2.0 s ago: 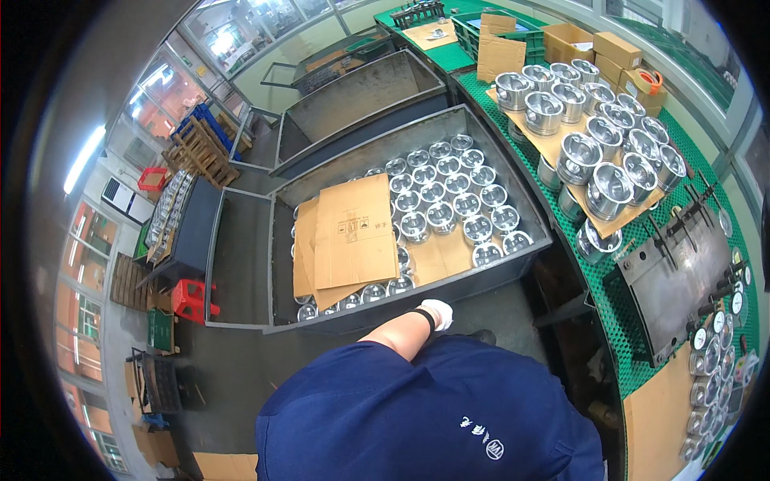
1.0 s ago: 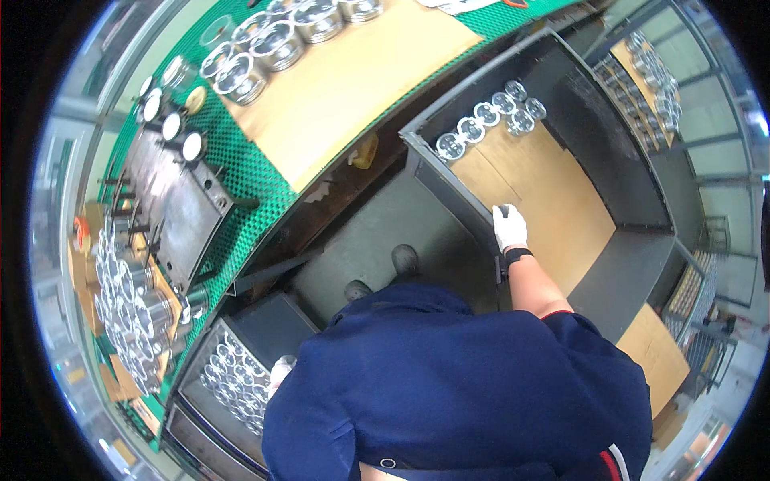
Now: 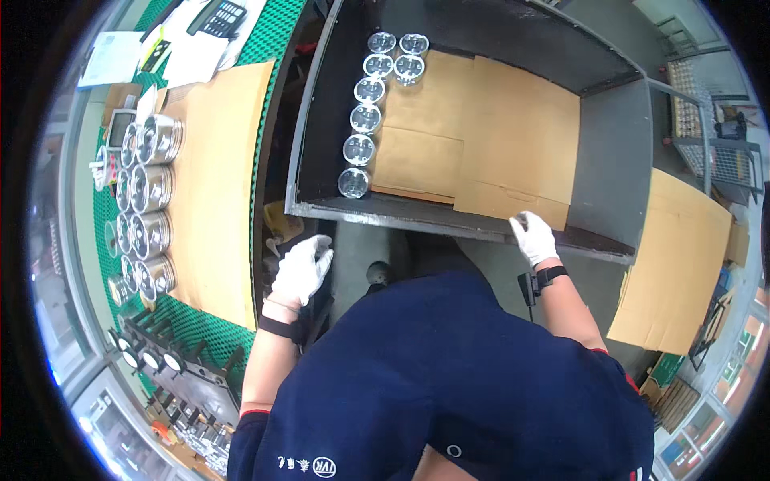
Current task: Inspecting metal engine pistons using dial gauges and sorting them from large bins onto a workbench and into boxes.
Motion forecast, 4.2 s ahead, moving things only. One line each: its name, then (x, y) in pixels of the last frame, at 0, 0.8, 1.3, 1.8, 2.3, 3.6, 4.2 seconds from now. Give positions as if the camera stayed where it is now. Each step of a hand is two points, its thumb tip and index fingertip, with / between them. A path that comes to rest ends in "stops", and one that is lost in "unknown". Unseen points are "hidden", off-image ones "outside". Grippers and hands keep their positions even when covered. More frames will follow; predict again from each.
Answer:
pair of silver metal pistons: (356, 166) (356, 164) (356, 169) (378, 134) (201, 143) (185, 174) (199, 143)
pair of silver metal pistons: (367, 105) (367, 105) (367, 105) (367, 105) (367, 105) (366, 111) (421, 145)
left hand: (329, 255)/(325, 245) (347, 177)/(353, 158) (359, 171)/(361, 165) (377, 137)/(365, 119) (202, 142)/(184, 138) (162, 164)/(147, 176) (192, 155)/(166, 129)
right hand: (513, 219)/(522, 215) (501, 233)/(504, 227) (508, 241)/(506, 227) (501, 232)/(505, 233) (509, 211)/(513, 211) (366, 123)/(367, 102) (417, 153)/(424, 138)

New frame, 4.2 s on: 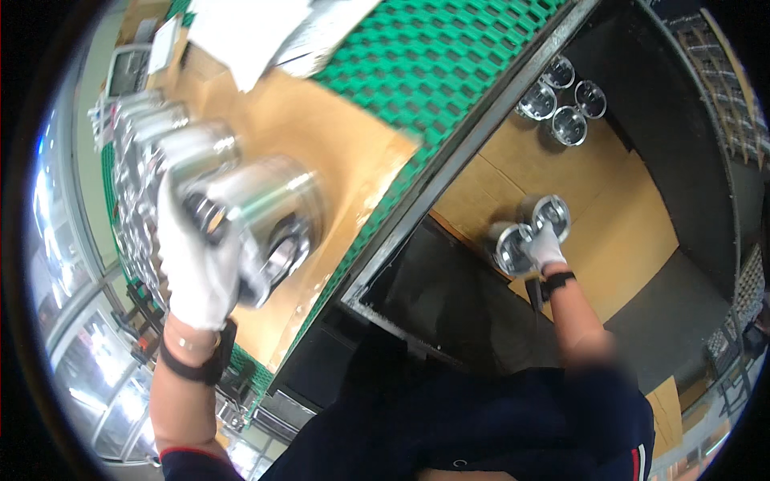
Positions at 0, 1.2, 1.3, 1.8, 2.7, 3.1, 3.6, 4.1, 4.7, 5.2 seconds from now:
pair of silver metal pistons: (235, 207) (211, 214) stops
pair of silver metal pistons: (531, 234) (198, 291) (203, 295) stops
pair of silver metal pistons: (579, 113) (579, 113) (579, 113) (579, 113) (566, 147) (550, 293) (439, 437) (218, 335) (199, 325) (199, 325)
left hand: (221, 217)/(169, 165) (272, 300)/(238, 282) (271, 303)/(237, 287) (272, 294)/(265, 283) (270, 327)/(263, 324) (270, 305)/(272, 301) (317, 334)/(284, 311) (317, 390)/(293, 377) (343, 363)/(332, 350) (389, 245)/(401, 196)
right hand: (522, 242)/(538, 224) (209, 310)/(193, 285) (248, 371)/(204, 344) (589, 230)/(600, 207) (579, 137)/(565, 141) (543, 290)/(553, 279) (472, 427)/(468, 421) (218, 341)/(208, 309) (355, 417)/(343, 391) (586, 206)/(592, 186)

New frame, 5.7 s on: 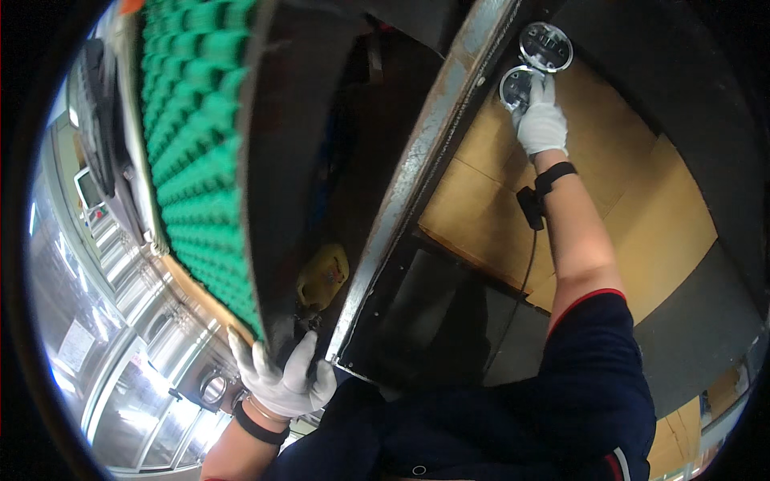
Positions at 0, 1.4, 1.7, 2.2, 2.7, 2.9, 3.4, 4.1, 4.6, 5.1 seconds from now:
pair of silver metal pistons: (534, 69) (539, 163) (562, 298) outside (283, 462) (261, 426) (228, 402) hidden hidden hidden
left hand: (319, 365)/(310, 334) (320, 353)/(311, 327) (322, 351)/(312, 329) (358, 408)/(357, 398) (327, 421)/(329, 410) (337, 422)/(338, 413) (281, 470)/(281, 468) outside outside (616, 434)/(612, 420)
right hand: (521, 109)/(536, 77) (538, 161)/(545, 146) (555, 298)/(576, 276) outside (293, 476)/(264, 460) (261, 434)/(244, 421) (264, 428)/(243, 417) (473, 475)/(487, 468) (505, 470)/(513, 465) (493, 475)/(495, 469)

